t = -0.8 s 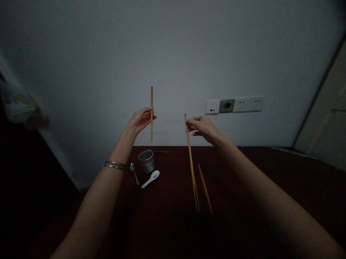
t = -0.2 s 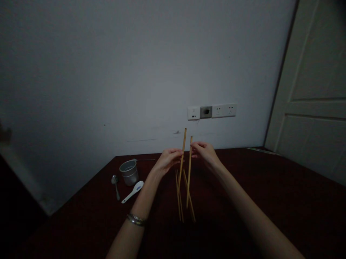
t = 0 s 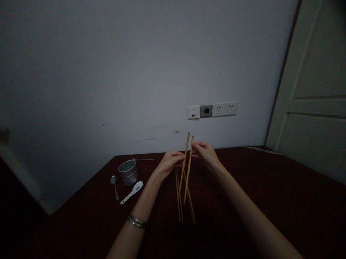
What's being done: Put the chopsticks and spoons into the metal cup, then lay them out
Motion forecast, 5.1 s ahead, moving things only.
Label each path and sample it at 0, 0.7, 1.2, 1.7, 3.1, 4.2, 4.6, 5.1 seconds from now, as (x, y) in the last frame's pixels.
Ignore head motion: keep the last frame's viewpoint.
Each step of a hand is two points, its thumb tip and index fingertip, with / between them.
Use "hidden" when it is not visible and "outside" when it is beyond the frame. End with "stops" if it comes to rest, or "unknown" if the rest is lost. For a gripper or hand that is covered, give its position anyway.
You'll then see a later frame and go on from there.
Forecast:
wooden chopstick: (184, 165) (190, 171) (192, 174) (192, 175) (199, 195) (197, 197) stops
wooden chopstick: (189, 170) (191, 171) (193, 174) (193, 175) (201, 195) (199, 196) stops
left hand: (186, 158)/(185, 158) (191, 163)/(190, 164) (192, 165)/(193, 166) (192, 167)/(192, 168) (166, 168)/(167, 167) (180, 179)/(177, 180) (182, 179)/(179, 180) (179, 169)/(176, 172)
right hand: (191, 145)/(192, 146) (192, 146)/(192, 147) (190, 149)/(190, 149) (187, 152)/(189, 151) (191, 176)/(191, 174) (190, 179)/(191, 177) (190, 179)/(190, 177) (188, 172)/(191, 174)

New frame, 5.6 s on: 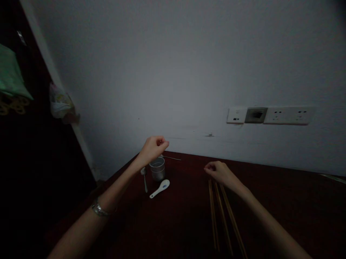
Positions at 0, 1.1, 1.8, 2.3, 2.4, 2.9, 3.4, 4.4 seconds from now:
white ceramic spoon: (161, 188) (162, 188) (170, 194) (217, 194) (224, 195) (227, 183) (233, 181) (230, 188)
left hand: (168, 143)/(167, 148) (156, 191)/(151, 201) (161, 195)/(156, 204) (206, 177)/(194, 183) (213, 174)/(203, 181) (211, 154)/(207, 163) (213, 186)/(206, 189) (213, 188)/(209, 190)
right hand: (206, 169)/(205, 172) (210, 168)/(208, 171) (223, 166)/(219, 169) (218, 184)/(210, 175) (218, 183)/(211, 176) (225, 172)/(224, 173) (233, 171)/(234, 173) (229, 179)/(229, 181)

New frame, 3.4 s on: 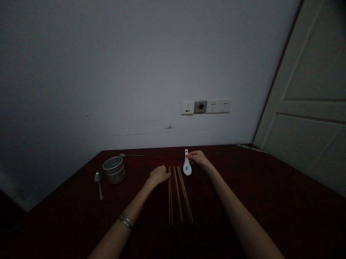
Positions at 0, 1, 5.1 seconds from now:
white ceramic spoon: (187, 164) (186, 171) (186, 172)
left hand: (171, 173)/(166, 178) (171, 175)/(169, 178) (104, 196)/(108, 195)
right hand: (185, 156)/(186, 158) (184, 164)/(184, 165) (192, 159)/(191, 159)

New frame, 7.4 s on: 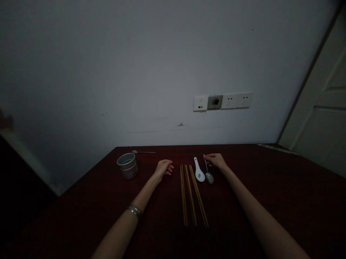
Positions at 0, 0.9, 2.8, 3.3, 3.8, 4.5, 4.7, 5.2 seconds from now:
long thin metal spoon: (143, 153) (143, 153) (141, 153) (144, 147) (173, 139) (204, 187) (204, 187) (197, 165)
right hand: (202, 156)/(205, 158) (205, 156)/(205, 157) (146, 154)/(147, 153) (150, 147)/(149, 148) (182, 141)/(182, 142) (217, 179)/(211, 182) (216, 179)/(210, 180) (205, 144)/(201, 141)

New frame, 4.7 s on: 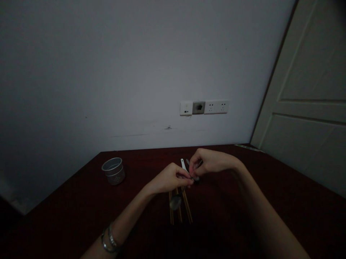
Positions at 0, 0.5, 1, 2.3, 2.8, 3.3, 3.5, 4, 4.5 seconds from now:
long thin metal spoon: (185, 184) (180, 165) (180, 166) (201, 170) (200, 170) stops
left hand: (193, 182)/(195, 185) (184, 159)/(185, 161) (184, 160)/(185, 162) (157, 163)/(160, 166) stops
right hand: (196, 177)/(191, 178) (188, 146)/(185, 144) (180, 147)/(180, 147) (198, 157)/(199, 158) (197, 159)/(198, 159) unknown

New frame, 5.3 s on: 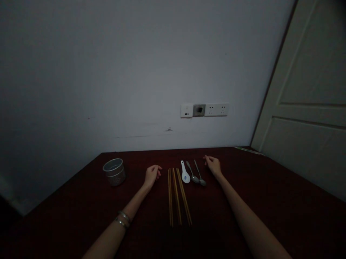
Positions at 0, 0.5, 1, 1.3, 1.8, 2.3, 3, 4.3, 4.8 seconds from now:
metal cup: (115, 172) (115, 172) (115, 172) (115, 172) (115, 172) (118, 169) (168, 153) (172, 156) (173, 156)
left hand: (158, 166)/(161, 169) (158, 158)/(161, 161) (110, 167)/(108, 150) (109, 174)/(103, 155) (118, 171)/(107, 154) (121, 165)/(113, 152) (170, 151)/(162, 139) (176, 155)/(169, 142) (177, 157)/(166, 142)

